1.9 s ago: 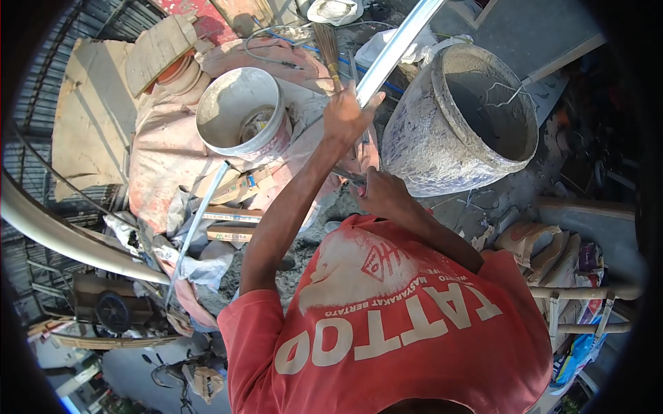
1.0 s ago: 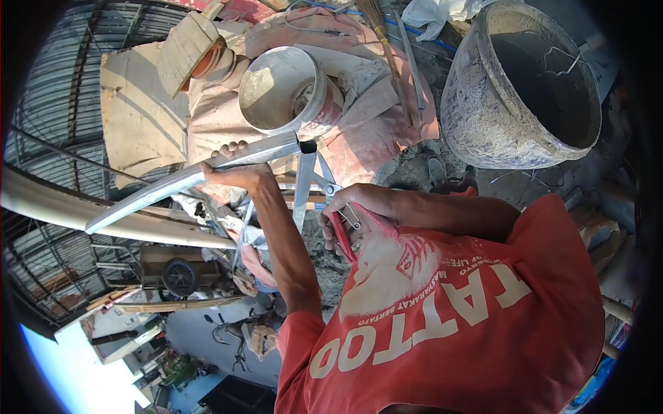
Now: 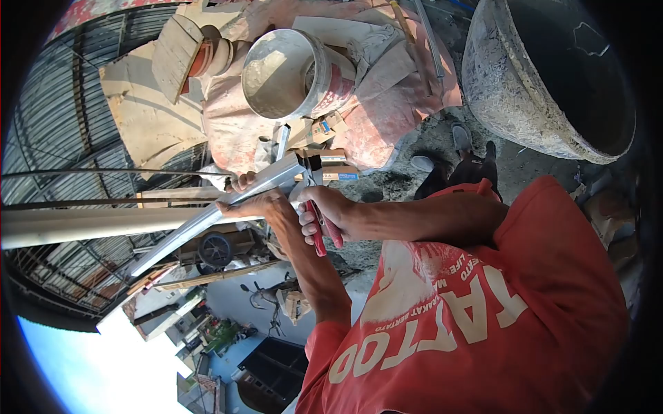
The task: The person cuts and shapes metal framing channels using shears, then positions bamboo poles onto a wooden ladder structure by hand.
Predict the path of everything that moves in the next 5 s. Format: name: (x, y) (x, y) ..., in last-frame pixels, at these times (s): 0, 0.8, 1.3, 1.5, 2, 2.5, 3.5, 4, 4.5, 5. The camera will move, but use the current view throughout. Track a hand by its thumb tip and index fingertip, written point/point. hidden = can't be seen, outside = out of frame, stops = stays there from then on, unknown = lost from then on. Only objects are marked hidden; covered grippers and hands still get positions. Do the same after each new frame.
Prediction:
red-handled metal shears: (313, 195) (326, 196) (319, 184) (320, 177) (331, 177) (399, 68) (328, 156) (335, 120) (365, 64) (300, 97)
shorter silver metal channel: (218, 210) (235, 215) (231, 206) (234, 195) (239, 204) (228, 215) (229, 130) (334, 117) (363, 65) (243, 72)
long silver metal channel: hidden hidden (313, 184) (313, 181) (315, 186) (376, 200) (376, 200) (376, 200) (373, 202) (304, 197)
left hand: (214, 204)/(230, 190) (231, 212)/(244, 197) (228, 200)/(242, 188) (230, 192)/(243, 181) (233, 198)/(246, 186) (219, 205)/(231, 199) (378, 165)/(357, 161) (404, 180)/(413, 184) (383, 183)/(388, 185) (302, 184)/(306, 186)
right hand: (299, 202)/(304, 210) (314, 201)/(315, 213) (305, 191)/(319, 196) (306, 187)/(318, 193) (322, 191)/(336, 193) (387, 80)/(385, 80) (336, 184)/(327, 165) (328, 127)/(325, 104) (370, 68)/(355, 58) (259, 111)/(270, 57)

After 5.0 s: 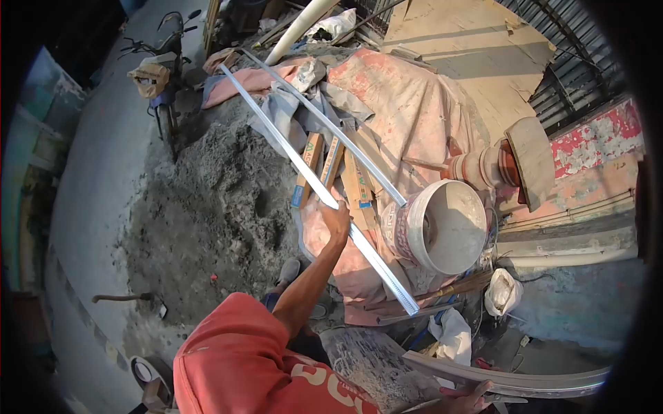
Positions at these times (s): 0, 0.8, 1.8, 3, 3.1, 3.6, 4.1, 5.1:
red-handled metal shears: (479, 397) outside (422, 353) (325, 338) (323, 347) (369, 355) (380, 374) (380, 369)
shorter silver metal channel: (508, 382) outside (483, 162) (347, 299) (359, 302) (383, 295) (373, 306) (342, 305)
long silver metal channel: (314, 181) (370, 146) (339, 126) stops
left hand: (341, 201)/(335, 201) (388, 144)/(381, 147) (396, 258)/(400, 244) (402, 311)/(397, 296) (402, 311)/(398, 297) (402, 295)/(404, 288) (386, 323)/(393, 297) (354, 327)/(377, 314)
right hand: (491, 383)/(500, 372) outside (412, 344)/(432, 341) (332, 332)/(333, 320) (328, 340)/(329, 328) (368, 360)/(358, 352) (364, 374)/(363, 368) (371, 373)/(376, 374)

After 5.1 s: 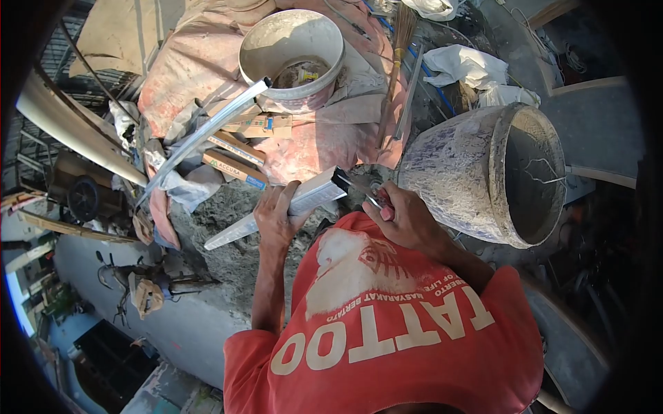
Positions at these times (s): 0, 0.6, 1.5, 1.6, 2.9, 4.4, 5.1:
red-handled metal shears: (373, 196) (374, 203) (377, 208) (378, 210) (383, 212) stops
shorter silver metal channel: (271, 216) (275, 222) (318, 220) (319, 222) (326, 229) (325, 235) (331, 228)
left hand: (312, 205)/(296, 183) (311, 213)/(299, 191) (330, 236)/(321, 219) (330, 238)/(322, 221) (334, 240)/(325, 219) (335, 247)/(338, 238) (344, 237)/(335, 217)
right hand: (367, 210)/(382, 200) (373, 210)/(386, 205) (376, 216)/(391, 209) (379, 218)/(392, 210) (390, 221)/(397, 212) (388, 228)/(400, 219) (384, 225)/(398, 221)

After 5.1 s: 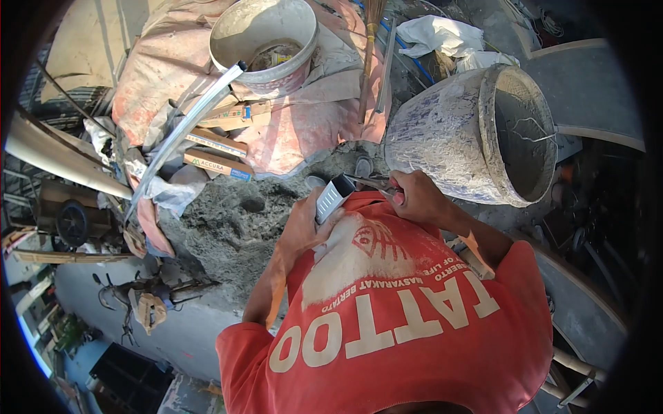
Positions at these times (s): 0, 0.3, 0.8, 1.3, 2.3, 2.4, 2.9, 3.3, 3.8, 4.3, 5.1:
shorter silver metal channel: (328, 204) (332, 201) (332, 202) (325, 209) (331, 210) (333, 209) (344, 207) (337, 223) (330, 217) stops
left hand: (343, 211)/(330, 191) (347, 208)/(335, 190) (346, 212)/(336, 193) (347, 212)/(347, 192) (350, 215)/(349, 201) (349, 214)/(349, 197) (355, 208)/(347, 195) (354, 211)/(350, 198) (342, 202)/(347, 204) (331, 197)/(347, 209) (334, 196)/(348, 205)
right hand: (383, 194)/(397, 188) (385, 201)/(399, 195) (386, 196)/(404, 192) (394, 191)/(397, 182) (387, 196)/(400, 194) (388, 195)/(401, 194) (388, 198)/(396, 196) (395, 197)/(402, 195) (387, 197)/(396, 192) (395, 201)/(400, 194) (388, 200)/(401, 190)

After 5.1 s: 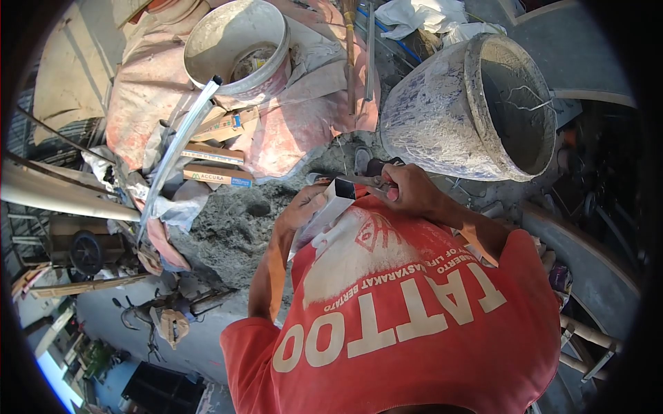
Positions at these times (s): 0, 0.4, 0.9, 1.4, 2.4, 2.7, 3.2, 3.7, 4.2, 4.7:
red-handled metal shears: (373, 183) (390, 103) (366, 82) (382, 117) (395, 104) (347, 112) (370, 160) (338, 193) (311, 218) (309, 220)
shorter silver metal channel: (321, 215) (314, 217) (154, 249) (214, 187) (273, 159) (171, 209) (142, 214) (133, 194) (126, 201) (126, 214)
left hand: (319, 198)/(338, 203) (319, 190)/(336, 193) (144, 267)/(125, 228) (128, 344)/(128, 321) (198, 226)/(207, 205) (193, 190)/(179, 169) (170, 195)/(178, 188) (141, 189)/(149, 172) (115, 207)/(111, 169) (105, 223)/(96, 176)
right hand: (378, 193)/(390, 182) (395, 116)/(404, 106) (354, 87)/(352, 94) (370, 105)/(367, 113) (361, 102)/(355, 85) (314, 123)/(310, 108) (367, 174)/(359, 176) (335, 212)/(341, 211) (312, 244)/(326, 236) (306, 245)/(333, 241)

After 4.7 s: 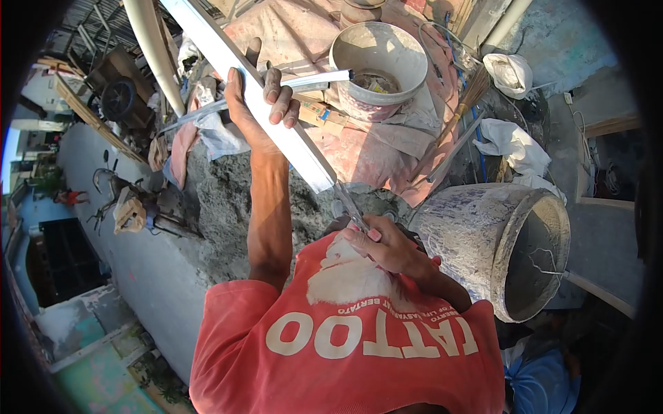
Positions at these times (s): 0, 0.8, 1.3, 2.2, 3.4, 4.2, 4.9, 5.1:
shorter silver metal channel: (249, 88) (245, 77) (248, 85) (248, 78) (239, 97) (235, 90) (236, 94) (233, 90)
left hand: (227, 75)/(258, 42) (234, 74)/(262, 41) (238, 83)/(266, 47) (230, 84)/(264, 67) (232, 81)/(250, 61) (245, 83)/(258, 71) (244, 83)/(257, 66) (237, 87)/(253, 65)
right hand: (345, 233)/(360, 247) (345, 230)/(362, 241) (344, 235)/(361, 248) (342, 228)/(357, 234) (340, 236)/(356, 245) (343, 232)/(355, 240) (345, 234)/(363, 236) (342, 242)/(358, 242)

